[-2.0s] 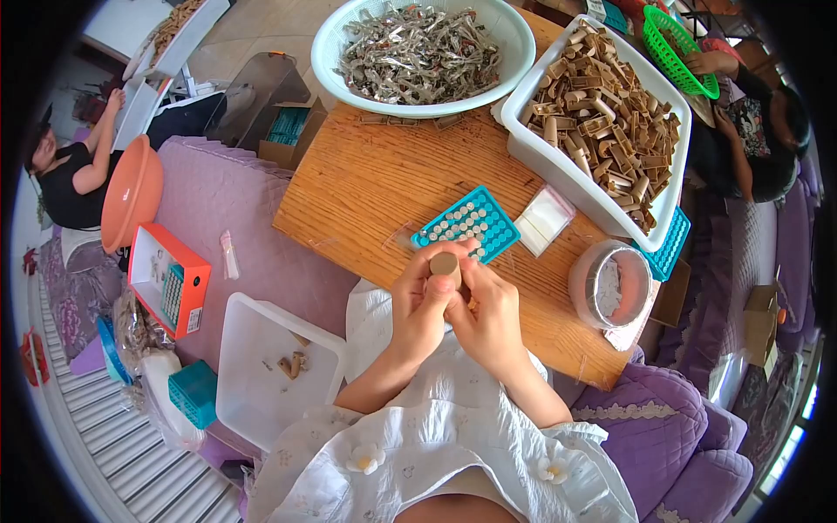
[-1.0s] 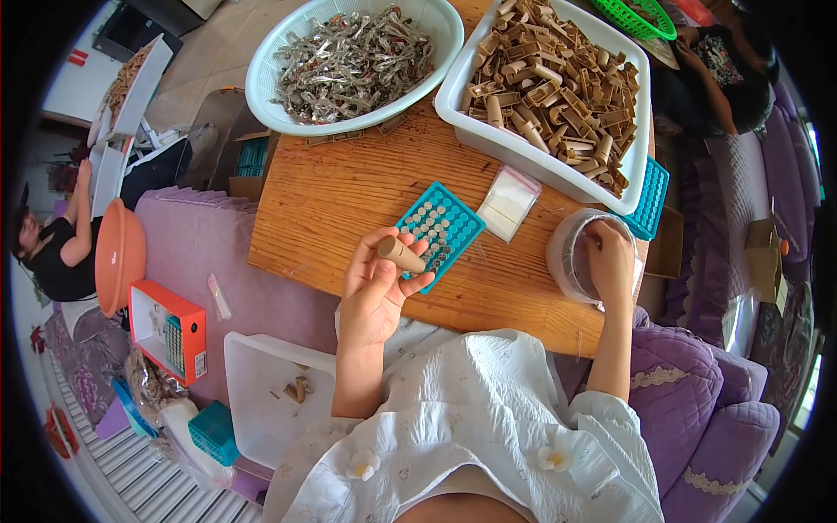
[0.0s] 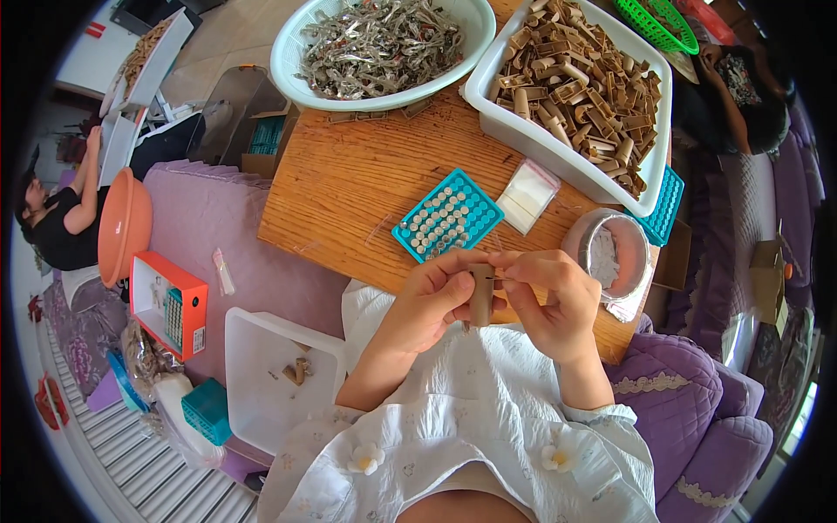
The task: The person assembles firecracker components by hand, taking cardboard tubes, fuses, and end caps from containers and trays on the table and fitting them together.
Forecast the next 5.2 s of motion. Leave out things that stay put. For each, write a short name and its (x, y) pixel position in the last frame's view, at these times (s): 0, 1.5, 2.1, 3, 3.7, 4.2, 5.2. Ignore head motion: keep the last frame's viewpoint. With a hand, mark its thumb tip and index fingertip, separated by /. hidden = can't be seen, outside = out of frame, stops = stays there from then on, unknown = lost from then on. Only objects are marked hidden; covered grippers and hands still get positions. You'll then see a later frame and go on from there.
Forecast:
brown cylindrical tube: (480, 294) (484, 265) (480, 272) (475, 282) (491, 253) (417, 248) (280, 240)
left hand: (463, 277)/(494, 259) (467, 242)/(492, 241) (462, 250)/(491, 239) (461, 264)/(487, 245) (488, 263)/(494, 236) (461, 289)/(467, 279) (287, 232)/(277, 211)
right hand: (507, 280)/(515, 272) (501, 248)/(504, 241) (508, 249)/(508, 243) (497, 265)/(500, 259) (511, 247)/(507, 235) (468, 241)/(452, 243) (278, 258)/(279, 252)

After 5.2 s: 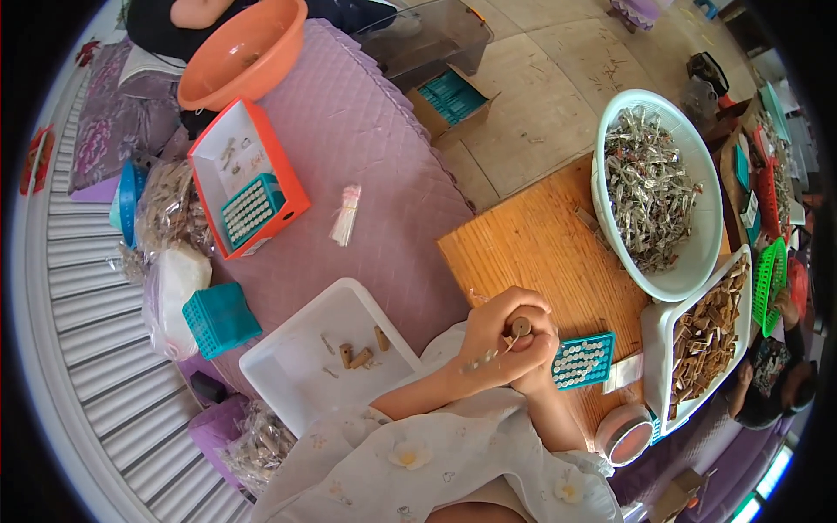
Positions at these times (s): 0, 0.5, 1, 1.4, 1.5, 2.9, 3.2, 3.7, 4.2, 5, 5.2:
left hand: (541, 337)/(540, 305) (390, 314)/(394, 296) (334, 345)/(324, 336) (421, 207)/(416, 198) (434, 185)/(429, 180) (484, 217)/(510, 231) (484, 210)/(505, 218) (476, 209)/(509, 219) (469, 203)/(481, 214) (401, 318)/(400, 309) (417, 334)/(416, 323)
right hand: (505, 338)/(501, 325) (408, 331)/(416, 295) (448, 257)/(444, 233) (452, 257)/(444, 233) (454, 258)/(446, 232) (526, 155)/(526, 144) (532, 147)/(533, 142) (515, 110)/(521, 106) (623, 499)/(638, 498) (520, 462)/(541, 462) (545, 458)/(564, 456)

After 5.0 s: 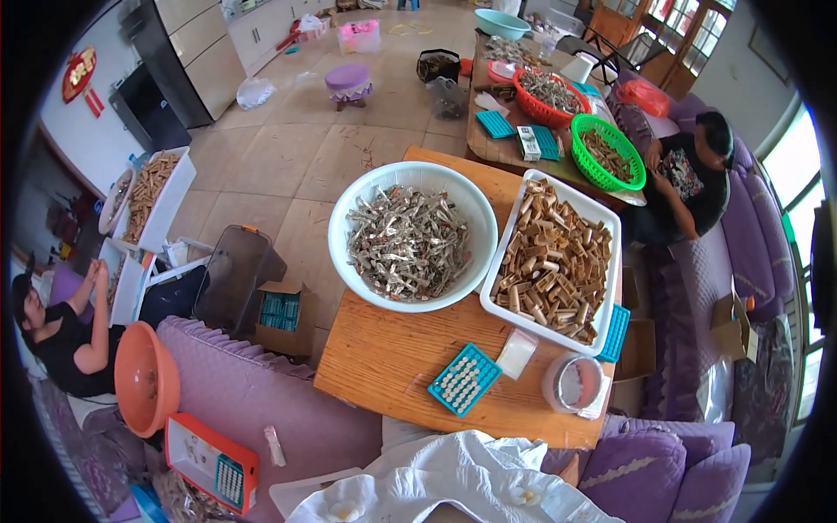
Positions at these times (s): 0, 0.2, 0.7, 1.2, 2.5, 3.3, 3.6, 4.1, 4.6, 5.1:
thin silvery wired strip: hidden hidden hidden hidden hidden (569, 439) (568, 435) (565, 432) (592, 434) (593, 439)
left hand: (349, 470)/(347, 465) (363, 471)/(360, 466) (389, 472)/(385, 466) (388, 486)/(385, 479) (377, 493)/(373, 486) outside outside (329, 360)/(323, 357) (333, 379)/(316, 374) (343, 391)/(322, 372)
right hand: (568, 467)/(582, 451) (581, 446)/(593, 429) (597, 426)/(606, 409) (593, 423)/(600, 407) (568, 423)/(569, 410) (575, 449)/(575, 445) (575, 434)/(567, 433) (571, 432)/(565, 431) (603, 434)/(597, 432) (595, 456)/(589, 451)

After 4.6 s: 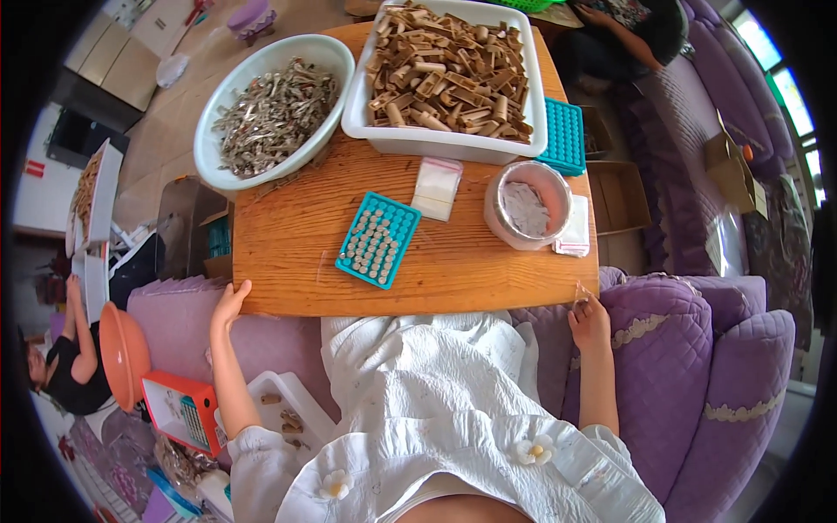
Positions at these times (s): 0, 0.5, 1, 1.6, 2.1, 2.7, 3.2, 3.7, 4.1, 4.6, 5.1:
brown half-tube shell: hidden hidden hidden hidden hidden hidden hidden hidden (402, 204) (373, 239) (377, 245)
thin silvery wired strip: (578, 294) (578, 299) (603, 254) (644, 183) (656, 189) (616, 154) (523, 198) (396, 262) (416, 276) (378, 289) hidden
left hand: (250, 279)/(242, 283) (245, 283)/(223, 269) (340, 306)/(325, 274) (338, 321)/(325, 294) (338, 315)/(324, 291) (400, 311)/(392, 282) (385, 254)/(374, 238) (357, 257)/(353, 240) (367, 254)/(360, 239) (361, 253)/(349, 245) (349, 247)/(332, 230)
right hand: (592, 293)/(585, 292) (585, 322)/(577, 316) (576, 304)/(599, 273) (649, 177)/(649, 172) (677, 164)/(671, 162) (614, 165)/(612, 160) (409, 266)/(401, 249) (472, 84)/(464, 65) (416, 192)/(412, 192) (386, 241)/(384, 239) (382, 257)/(385, 248)

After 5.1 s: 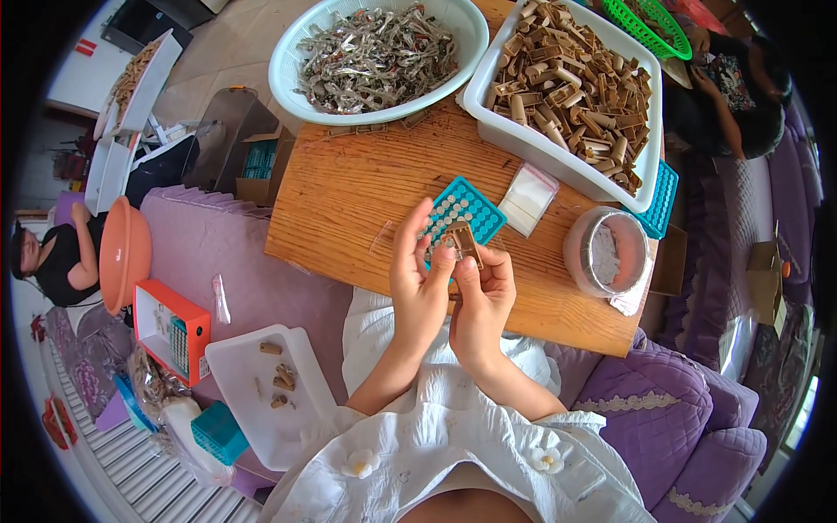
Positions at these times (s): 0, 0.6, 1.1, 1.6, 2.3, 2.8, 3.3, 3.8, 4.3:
brown half-tube shell: (464, 245) (446, 254) (433, 255) (425, 254) (414, 255) (433, 261) (434, 260) (386, 263) (373, 270)
teal tray of small round discs: (460, 214) (460, 214) (460, 214) (460, 214) (460, 214) (460, 214) (460, 214) (450, 230) (444, 242)
left hand: (437, 238)/(421, 210) (429, 271)/(452, 232) (427, 260)/(442, 242) (416, 261)/(419, 235) (396, 258)/(412, 231) (435, 275)/(433, 244) (444, 272)/(434, 243) (382, 257)/(382, 239) (368, 268)/(371, 244)
right hand: (466, 260)/(471, 250) (447, 265)/(449, 258) (439, 269)/(445, 255) (450, 270)/(459, 262) (447, 283)/(455, 273) (460, 281)/(465, 244) (448, 264)/(453, 226) (489, 199)/(481, 182) (467, 201)/(455, 185)

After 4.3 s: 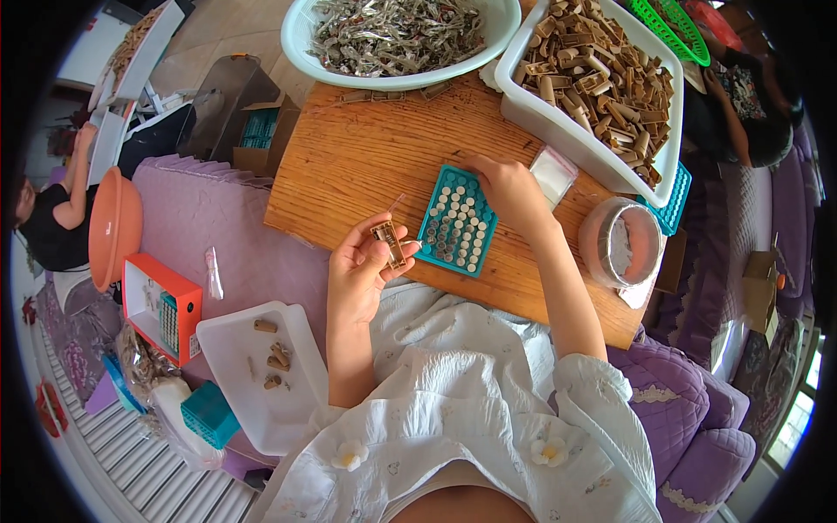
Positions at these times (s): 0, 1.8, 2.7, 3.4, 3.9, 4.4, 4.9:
brown half-tube shell: (388, 245) (366, 252) (418, 260) (408, 261) (438, 262) (453, 254) (487, 273)
left hand: (383, 242)/(386, 216) (360, 242)/(363, 221) (418, 256)/(420, 232) (405, 253)/(415, 236) (436, 260)/(442, 237) (455, 262)/(458, 235) (482, 281)/(489, 260)
right hand: (486, 179)/(474, 162) (426, 246)/(419, 234) (434, 258)/(427, 249) (489, 225)/(491, 215) (457, 259)/(464, 252) (469, 262)/(474, 256) (500, 277)/(495, 246)

